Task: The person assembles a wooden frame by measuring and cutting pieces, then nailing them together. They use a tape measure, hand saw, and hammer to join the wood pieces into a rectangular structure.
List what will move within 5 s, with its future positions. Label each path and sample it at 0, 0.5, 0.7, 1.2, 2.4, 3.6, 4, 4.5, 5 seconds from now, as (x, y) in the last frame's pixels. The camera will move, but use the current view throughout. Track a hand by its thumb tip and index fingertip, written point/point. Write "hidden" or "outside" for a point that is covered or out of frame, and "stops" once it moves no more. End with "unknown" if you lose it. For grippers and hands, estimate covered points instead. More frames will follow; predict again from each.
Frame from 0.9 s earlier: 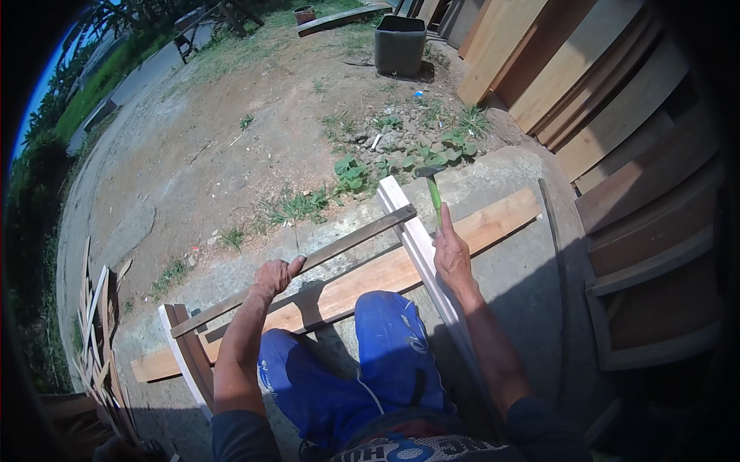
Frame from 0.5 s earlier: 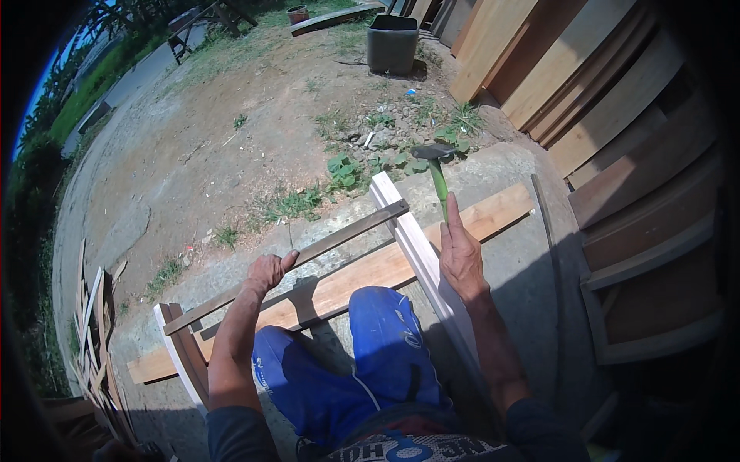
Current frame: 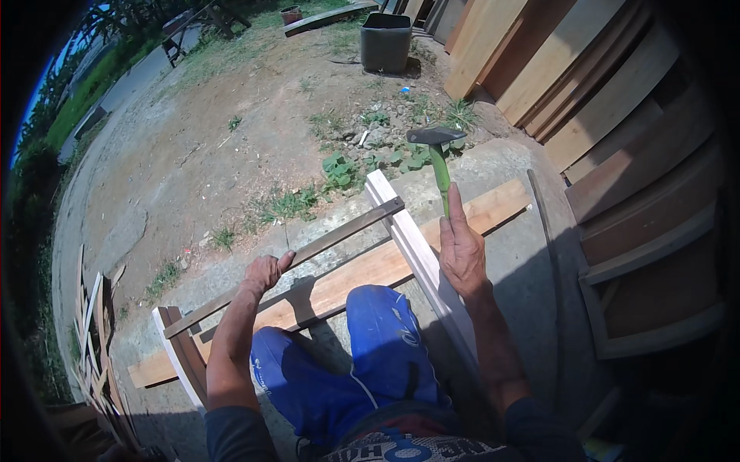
green-handled hammer: (439, 163) (492, 134) (420, 203) (415, 199) (411, 285) (390, 431) hidden hidden hidden
left hand: (292, 254)/(275, 276) (293, 252)/(273, 274) (297, 250)/(277, 269) (296, 254)/(276, 273) (246, 267)/(249, 255) outside outside outside outside
right hand: (452, 224)/(463, 187) (471, 214)/(492, 178) (440, 243)/(446, 212) (425, 247)/(428, 217) (419, 311)/(420, 287) (283, 357)/(282, 352) (308, 347)/(307, 347) (302, 330)/(306, 326) (306, 372)/(304, 367)

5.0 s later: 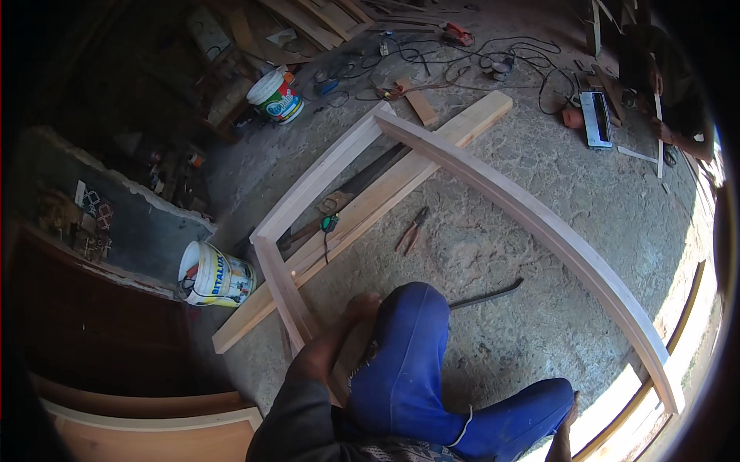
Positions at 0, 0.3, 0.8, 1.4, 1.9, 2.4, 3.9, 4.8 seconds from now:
green tape measure with yellow blade: (328, 223) (328, 223) (331, 227) (326, 251) (284, 303) (299, 220) (253, 258) (257, 253)
left hand: (377, 303)/(375, 299) (346, 259)/(335, 246) (340, 233)/(332, 226) (336, 246)/(348, 250) (309, 315)/(312, 319) (307, 216)/(308, 219) (250, 264)/(249, 265) (254, 260)/(254, 261)
right hand: (565, 394)/(567, 392) (574, 395)/(573, 396) (540, 295)/(549, 287) (337, 247)/(345, 248) (360, 180)/(366, 190) (385, 235)/(381, 217) (395, 236)/(388, 219) (395, 231)/(390, 213)

